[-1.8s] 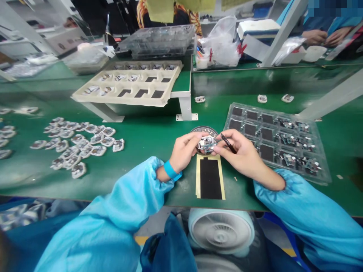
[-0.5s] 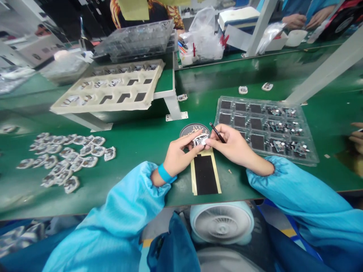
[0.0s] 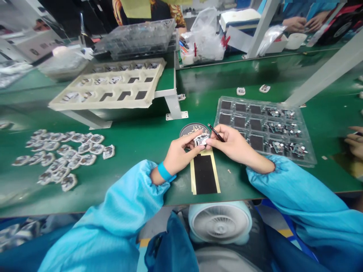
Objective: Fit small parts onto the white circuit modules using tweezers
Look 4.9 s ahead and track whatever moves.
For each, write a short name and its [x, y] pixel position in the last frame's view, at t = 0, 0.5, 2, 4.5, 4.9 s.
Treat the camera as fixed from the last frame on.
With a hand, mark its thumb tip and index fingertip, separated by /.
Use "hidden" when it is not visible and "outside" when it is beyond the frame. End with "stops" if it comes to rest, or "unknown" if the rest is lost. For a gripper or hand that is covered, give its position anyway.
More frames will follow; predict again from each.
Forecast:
black tweezers: [216, 133] [218, 133] [215, 136] [211, 140] [211, 139]
white circuit module: [201, 140] [201, 137] [209, 142] [130, 118] [130, 118]
white circuit module: [181, 97] [181, 97] hidden hidden [185, 134]
right hand: [204, 142]/[212, 139] [203, 142]/[210, 135] [205, 140]/[207, 140] [202, 149]/[203, 146] [203, 149]/[203, 147]

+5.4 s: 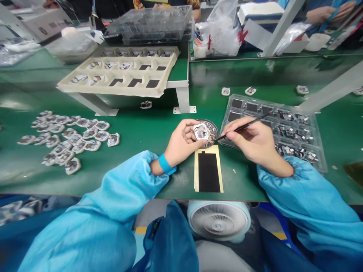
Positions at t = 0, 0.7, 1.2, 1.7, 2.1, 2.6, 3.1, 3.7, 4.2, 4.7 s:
black tweezers: [240, 128] [237, 141] [234, 141] [238, 140] [236, 134] [242, 123] [271, 115] [292, 109] [260, 113] [219, 128]
white circuit module: [201, 131] [203, 144] [203, 143] [203, 142] [204, 141] [200, 140] [201, 141] [201, 143] [202, 148] [200, 149]
left hand: [209, 144]/[199, 127] [209, 142]/[202, 137] [209, 142]/[202, 137] [209, 140]/[202, 136] [206, 137]/[202, 135] [204, 135]/[200, 132] [209, 141]/[204, 135] [209, 138]/[205, 138] [210, 139]/[208, 144] [207, 137]/[202, 143]
right hand: [226, 135]/[228, 133] [220, 145]/[218, 143] [218, 145]/[215, 142] [219, 144]/[217, 141] [219, 140]/[220, 137] [243, 122]/[235, 129] unknown

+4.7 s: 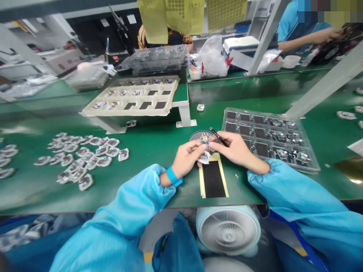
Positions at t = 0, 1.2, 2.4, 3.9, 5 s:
black tweezers: [218, 137] [219, 138] [221, 136] [218, 136] [212, 146]
white circuit module: [204, 156] [207, 142] [213, 140] [211, 143] [206, 147]
left hand: [209, 145]/[205, 151] [205, 146]/[206, 137] [210, 150]/[207, 137] [208, 147]/[207, 142] [203, 150]/[207, 144]
right hand: [209, 144]/[209, 142] [209, 146]/[214, 154] [210, 146]/[212, 141] [206, 147]/[210, 144] [209, 151]/[206, 146]

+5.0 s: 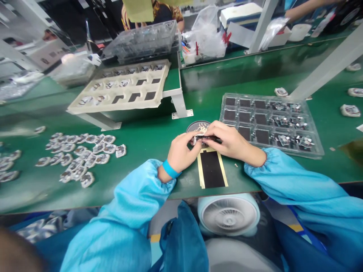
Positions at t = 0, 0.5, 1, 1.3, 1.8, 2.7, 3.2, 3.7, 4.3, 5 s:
black tweezers: [209, 138] [227, 120] [223, 129] [221, 134] [220, 136] [229, 140] [229, 141] [229, 140] [225, 135] [297, 109]
white circuit module: [199, 141] [170, 126] [146, 114] stops
white circuit module: hidden hidden [165, 108] [181, 124] [195, 137] [203, 153] [203, 154] [203, 153] [201, 152] [200, 145]
left hand: [200, 141]/[204, 135] [162, 107]/[161, 109] [173, 109]/[168, 107] [184, 126]/[181, 121] [197, 136]/[199, 131] [203, 154]/[206, 146] [203, 154]/[206, 148] [202, 154]/[206, 146] [202, 153]/[205, 145] [206, 143]/[203, 140]
right hand: [206, 142]/[203, 138] [220, 119]/[214, 121] [214, 135]/[215, 133] [214, 142]/[213, 138] [213, 141]/[214, 139] [216, 146]/[215, 146] [216, 147]/[214, 147] [218, 147]/[215, 144] [218, 142]/[218, 140] [283, 119]/[286, 117]

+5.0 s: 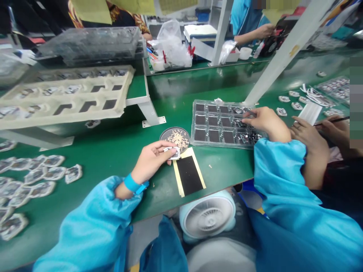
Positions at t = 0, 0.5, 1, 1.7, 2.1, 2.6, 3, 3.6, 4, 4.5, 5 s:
black tweezers: [250, 113] [231, 109] [185, 134] [185, 134] [186, 135] [187, 137] [202, 132] [188, 143] [199, 140] [188, 137] [186, 137]
white circuit module: [172, 153] [172, 149] [173, 141] [174, 143] [175, 145] [175, 147] [178, 152] [178, 153] [178, 151] [176, 145] [175, 146]
left hand: [179, 150]/[176, 147] [166, 140]/[174, 142] [171, 151]/[171, 133] [175, 150]/[172, 135] [176, 153]/[175, 138] [174, 148]/[176, 139] [176, 150]/[178, 146] [177, 151]/[179, 147] [178, 150]/[178, 146] stops
right hand: [241, 121]/[243, 119] [217, 122]/[220, 121] [173, 147]/[180, 147] [175, 146]/[182, 146] [176, 147]/[178, 143] [175, 149]/[177, 144] [196, 130]/[187, 137] [184, 143]/[181, 149] [191, 124]/[193, 140] [179, 148]/[177, 145] [175, 150]/[178, 147]

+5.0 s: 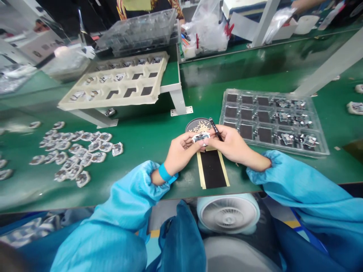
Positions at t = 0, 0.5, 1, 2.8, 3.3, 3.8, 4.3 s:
black tweezers: [216, 129] [215, 131] [219, 130] [227, 134] [230, 132] [218, 136] [227, 131]
white circuit module: [201, 138] [199, 138] [200, 142] [146, 108] stops
white circuit module: hidden hidden hidden hidden [201, 131] [198, 138] [198, 138]
right hand: [202, 141]/[206, 139] [201, 141]/[206, 138] [208, 137]/[208, 137] [223, 142]/[231, 144] [221, 138]/[221, 136] [211, 143]/[211, 140] [214, 138]/[213, 136]

